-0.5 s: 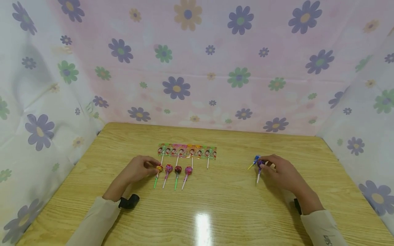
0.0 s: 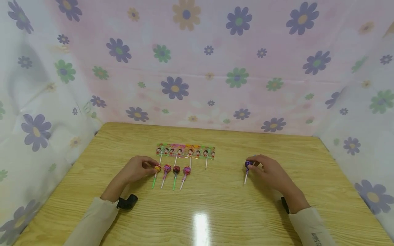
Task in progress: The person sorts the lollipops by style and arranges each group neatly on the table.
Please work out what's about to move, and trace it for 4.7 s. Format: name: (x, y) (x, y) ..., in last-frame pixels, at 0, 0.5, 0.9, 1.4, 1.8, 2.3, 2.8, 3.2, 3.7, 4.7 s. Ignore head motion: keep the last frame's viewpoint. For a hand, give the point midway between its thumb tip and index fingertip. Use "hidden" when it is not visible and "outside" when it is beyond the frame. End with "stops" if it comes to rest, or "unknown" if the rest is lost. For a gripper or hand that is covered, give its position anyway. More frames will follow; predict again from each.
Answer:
purple round lollipop: (247, 167) (231, 166) (218, 168) (205, 171) (199, 172) (196, 174) stops
right hand: (251, 164) (235, 163) (221, 165) (207, 168) (202, 169) (198, 171) (198, 170) (206, 167) (229, 163) (260, 157)

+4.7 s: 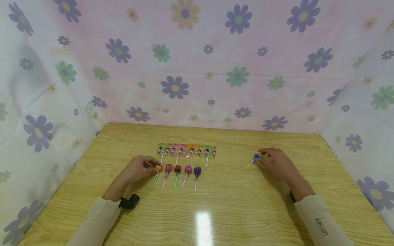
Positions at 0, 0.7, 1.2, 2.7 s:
blue round lollipop with yellow stick: (256, 158) (257, 159) (256, 159) (212, 169)
right hand: (261, 156) (260, 157) (260, 156) (215, 168)

